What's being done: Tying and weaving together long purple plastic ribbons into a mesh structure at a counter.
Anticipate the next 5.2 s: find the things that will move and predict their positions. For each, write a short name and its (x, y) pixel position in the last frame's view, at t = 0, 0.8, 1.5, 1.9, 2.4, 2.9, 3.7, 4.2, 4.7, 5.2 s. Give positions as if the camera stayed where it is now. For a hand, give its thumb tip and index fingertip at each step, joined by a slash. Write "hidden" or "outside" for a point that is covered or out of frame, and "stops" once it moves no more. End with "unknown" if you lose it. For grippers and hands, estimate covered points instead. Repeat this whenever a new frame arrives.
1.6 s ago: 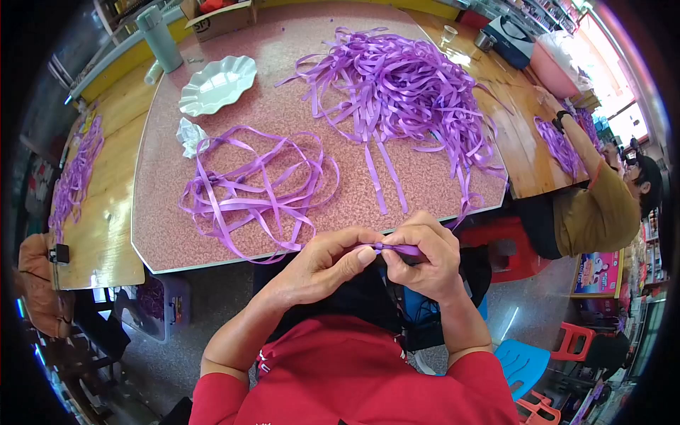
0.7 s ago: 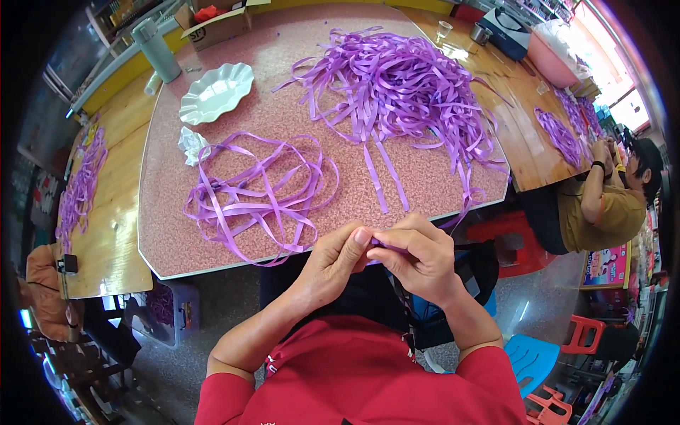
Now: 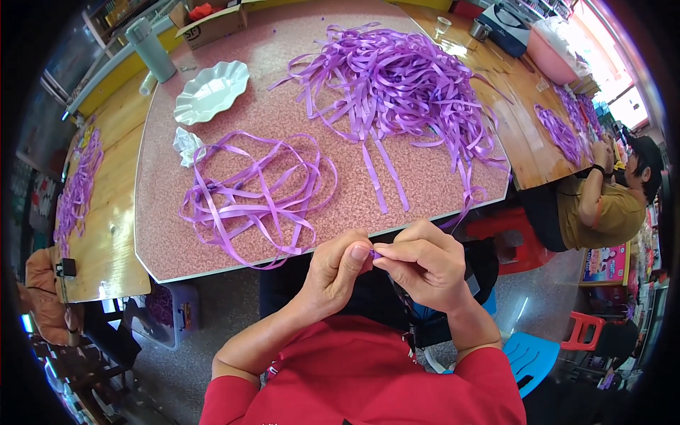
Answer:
purple ribbon loop: (376, 254) (370, 262) (374, 248) (362, 250) (364, 251) (365, 255) (362, 248) (285, 153) (301, 168) (301, 168)
long purple ribbon strand: (372, 172) (372, 172) (372, 172) (372, 172) (372, 172) (372, 172) (372, 172) (372, 172) (372, 172) (365, 156)
left hand: (363, 248)/(374, 256) (373, 265)/(363, 268) (358, 230)/(366, 254) (358, 235)/(365, 253) (349, 236)/(365, 257) (351, 246)/(367, 259) (355, 238)/(376, 248) (198, 142)/(218, 138) outside outside
right hand: (378, 262)/(379, 246) (375, 270)/(377, 257) (371, 248)/(375, 237) (365, 253)/(367, 235) (370, 256)/(370, 242) (368, 259)/(372, 243) (373, 247)/(368, 235) (419, 188)/(411, 175) (390, 169)/(397, 166) (377, 118)/(373, 110)

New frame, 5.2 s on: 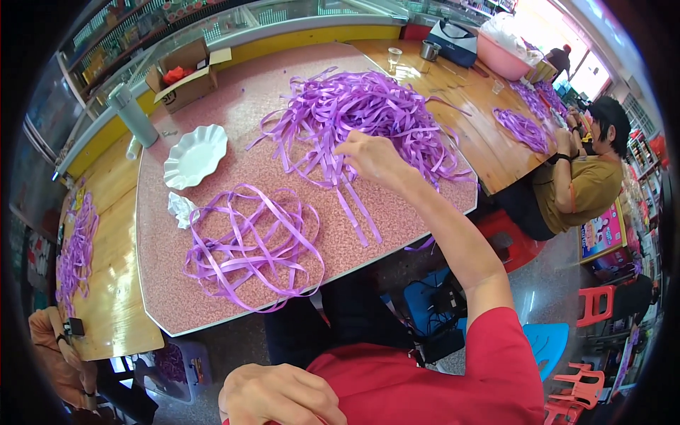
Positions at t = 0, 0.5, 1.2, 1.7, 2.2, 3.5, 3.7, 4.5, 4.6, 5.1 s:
long purple ribbon strand: (342, 198) (354, 173) (427, 35) (324, 185) (331, 171) (308, 213) (271, 218) (310, 171) (311, 167) (295, 168)
left hand: outside (317, 371)/(340, 344) (312, 274)/(322, 253) (313, 205)/(325, 201) (294, 202)/(296, 212) (263, 221)/(270, 225) (282, 212)/(288, 217) (223, 187)/(211, 170) (226, 180)/(217, 168) (244, 184)/(237, 177)
right hand: (347, 162)/(342, 154) (365, 141)/(364, 139) outside (343, 173)/(342, 168) (351, 148)/(342, 151) (353, 156)/(347, 140) (294, 214)/(283, 199) (317, 181)/(318, 176) (319, 176)/(320, 171) (306, 178)/(305, 172)

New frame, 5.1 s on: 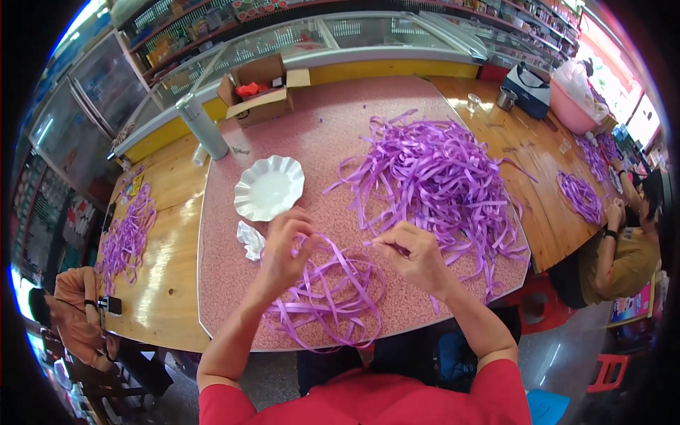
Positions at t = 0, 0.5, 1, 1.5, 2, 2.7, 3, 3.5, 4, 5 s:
long purple ribbon strand: (372, 243) (366, 256) (372, 270) (377, 276) (369, 275) (367, 274) (368, 275) (368, 276) (370, 274) (374, 278)
left hand: (318, 239)/(312, 231) (361, 254)/(359, 261) (365, 266)/(367, 278) (373, 282)/(370, 279) (361, 285)/(355, 282) (367, 288)/(369, 286) (364, 284)/(358, 277) (353, 272)/(360, 272) (367, 280)/(364, 277) (369, 283)/(366, 278)
right hand: (379, 247)/(379, 242) (375, 263)/(374, 255) (382, 277)/(380, 272) (388, 279)/(389, 273) (384, 270)/(379, 271) (371, 273)/(368, 278) (373, 273)/(368, 271) (375, 281)/(376, 276) (377, 277)/(377, 273) (382, 288)/(380, 279)

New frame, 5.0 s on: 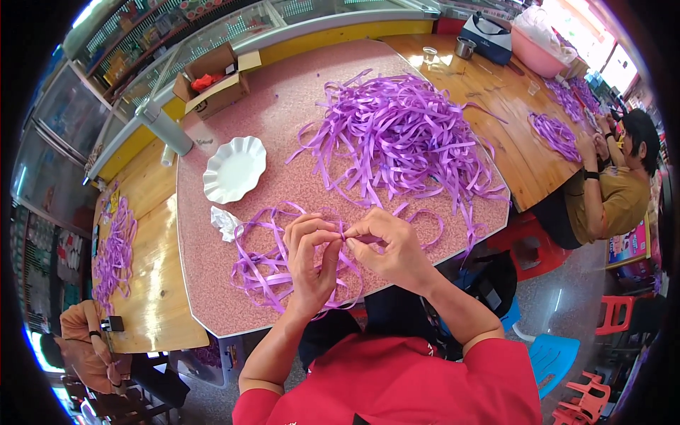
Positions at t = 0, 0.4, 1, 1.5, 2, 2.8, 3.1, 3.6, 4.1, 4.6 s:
long purple ribbon strand: (343, 234) (342, 236) (350, 237) (340, 272) (353, 224) (371, 224) (354, 242) (330, 255) (332, 220) (318, 228)
left hand: (341, 241)/(335, 235) (342, 243)/(334, 237) (346, 250)/(340, 234) (332, 283)/(324, 284) (371, 247)/(375, 231) (257, 271)/(260, 272) (312, 260)/(313, 259) (325, 257)/(326, 258) (250, 191)/(235, 184) (308, 220)/(310, 232)
right hand: (353, 243)/(350, 234) (354, 242)/(351, 236) (355, 241)/(354, 241) (352, 268)/(354, 265) (365, 228)/(367, 235) (492, 134)/(483, 138) (379, 216)/(369, 186) (343, 261)/(334, 253) (336, 220)/(331, 217) (326, 234)/(324, 230)

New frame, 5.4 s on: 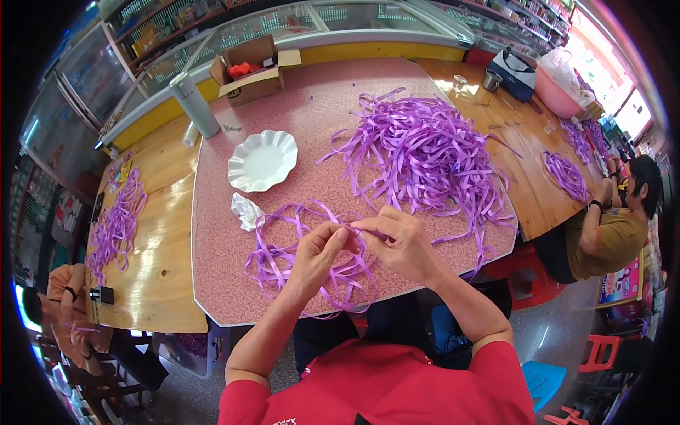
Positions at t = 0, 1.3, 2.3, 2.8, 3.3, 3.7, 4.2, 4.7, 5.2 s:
long purple ribbon strand: (351, 227) (358, 238) (365, 235) (366, 234) (369, 233) (370, 234) (365, 233) (364, 238) (366, 225)
left hand: (344, 231)/(355, 238) (352, 246)/(349, 245) (351, 230)/(359, 246) (361, 234)/(365, 242) (359, 247)/(355, 245) (365, 248)/(365, 244) (359, 237)/(359, 238) (354, 234)/(364, 232) (360, 230)/(363, 227)
right hand: (365, 235)/(359, 226) (366, 238)/(365, 238) (376, 239)/(374, 234) (376, 238)/(373, 232) (380, 220)/(375, 218) (372, 232)/(367, 236) (371, 231)/(367, 231) (374, 243)/(372, 235) (373, 228)/(374, 223)

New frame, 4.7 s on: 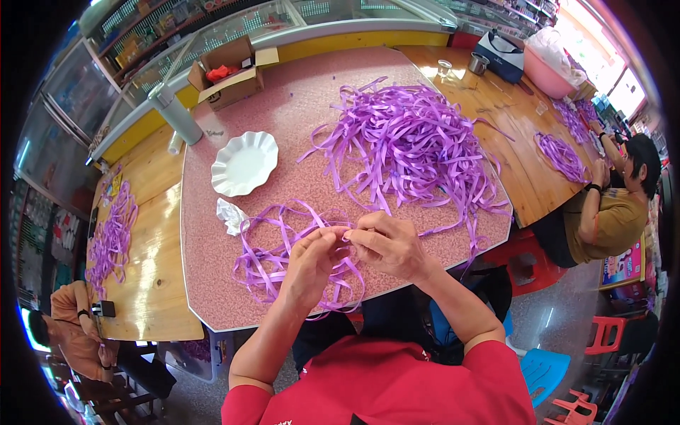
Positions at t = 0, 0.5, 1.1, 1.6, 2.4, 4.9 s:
long purple ribbon strand: (345, 237) (347, 224) (349, 234) (348, 227) (351, 233) (374, 272)
left hand: (335, 234)/(345, 231) (342, 229)/(345, 225) (339, 235)/(341, 230) (344, 234)/(338, 224) (348, 238)/(344, 230) (312, 268)/(310, 264)
right hand: (357, 241)/(353, 234) (355, 226)/(355, 221) (354, 237)/(355, 237) (354, 228)/(351, 233) (358, 234)/(357, 234) (409, 242)/(408, 228)

